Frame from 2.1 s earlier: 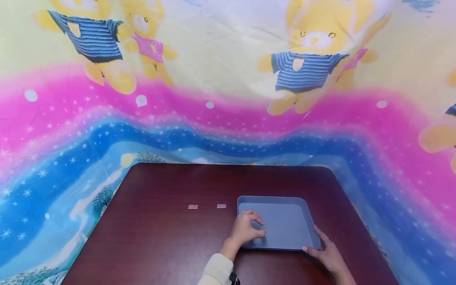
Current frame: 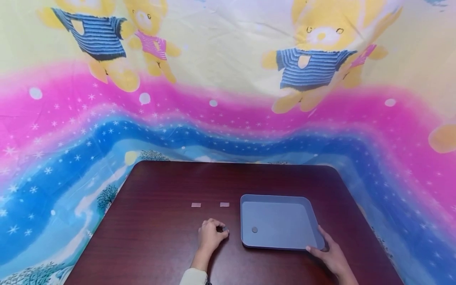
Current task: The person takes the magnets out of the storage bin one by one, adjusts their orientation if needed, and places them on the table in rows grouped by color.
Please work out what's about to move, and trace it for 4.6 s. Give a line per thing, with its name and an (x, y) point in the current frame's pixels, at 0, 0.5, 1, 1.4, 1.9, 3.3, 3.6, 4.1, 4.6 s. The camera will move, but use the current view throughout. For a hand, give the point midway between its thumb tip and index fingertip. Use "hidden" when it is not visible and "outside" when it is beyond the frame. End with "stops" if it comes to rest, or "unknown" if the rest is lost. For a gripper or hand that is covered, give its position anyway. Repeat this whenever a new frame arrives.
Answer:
left hand: (228, 230) (227, 230) (227, 227) (240, 224) (251, 223) (267, 228) (266, 230) (266, 231) (271, 231)

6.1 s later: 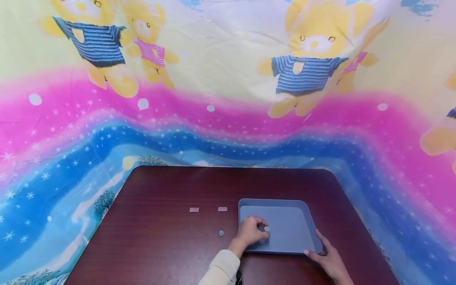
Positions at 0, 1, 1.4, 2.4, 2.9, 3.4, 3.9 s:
round gray magnet: (266, 229) (255, 231) (245, 234) (212, 233) (198, 233) (190, 232) (190, 232)
left hand: (271, 231) (259, 235) (249, 237) (214, 235) (201, 235) (193, 235) (192, 234)

